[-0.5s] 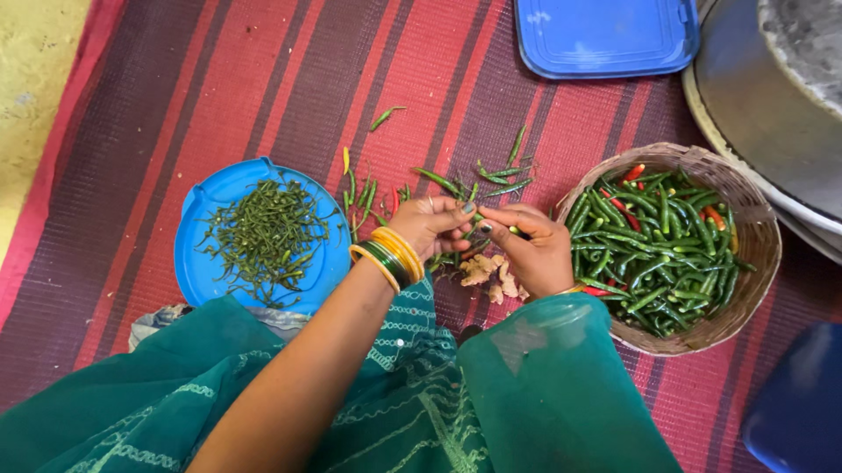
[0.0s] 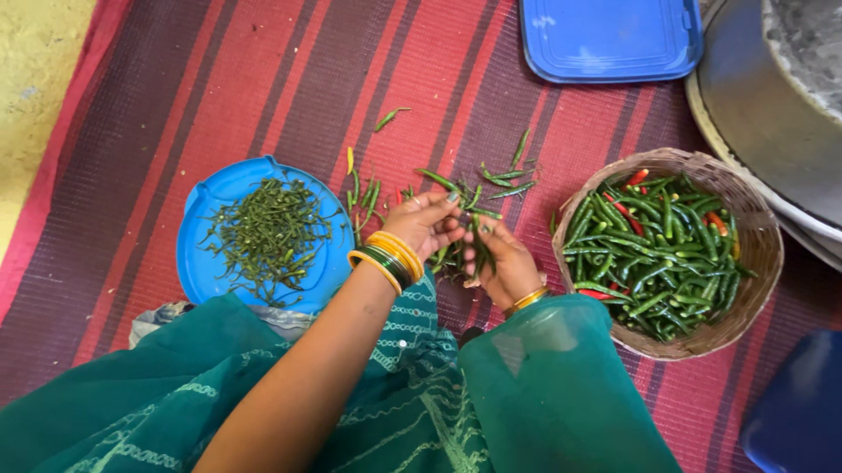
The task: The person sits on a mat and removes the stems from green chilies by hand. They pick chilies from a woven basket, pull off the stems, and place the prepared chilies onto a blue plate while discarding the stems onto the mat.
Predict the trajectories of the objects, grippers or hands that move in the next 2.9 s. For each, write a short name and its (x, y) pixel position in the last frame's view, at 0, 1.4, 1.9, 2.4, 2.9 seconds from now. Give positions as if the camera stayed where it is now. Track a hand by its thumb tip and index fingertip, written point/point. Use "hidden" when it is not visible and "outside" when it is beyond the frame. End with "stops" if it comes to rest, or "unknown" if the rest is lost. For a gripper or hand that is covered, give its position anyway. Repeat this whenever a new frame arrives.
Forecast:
handful of green chilies: (479, 242) (508, 205) (528, 206) (492, 213) (474, 228)
left hand: (450, 199)/(453, 202) (471, 216)/(470, 210) (457, 202)/(461, 200) (434, 206)/(435, 192) (449, 227)/(452, 223)
right hand: (484, 230)/(473, 219) (504, 197)/(496, 204) (531, 191)/(523, 191) (488, 223)/(494, 215) (468, 233)/(458, 235)

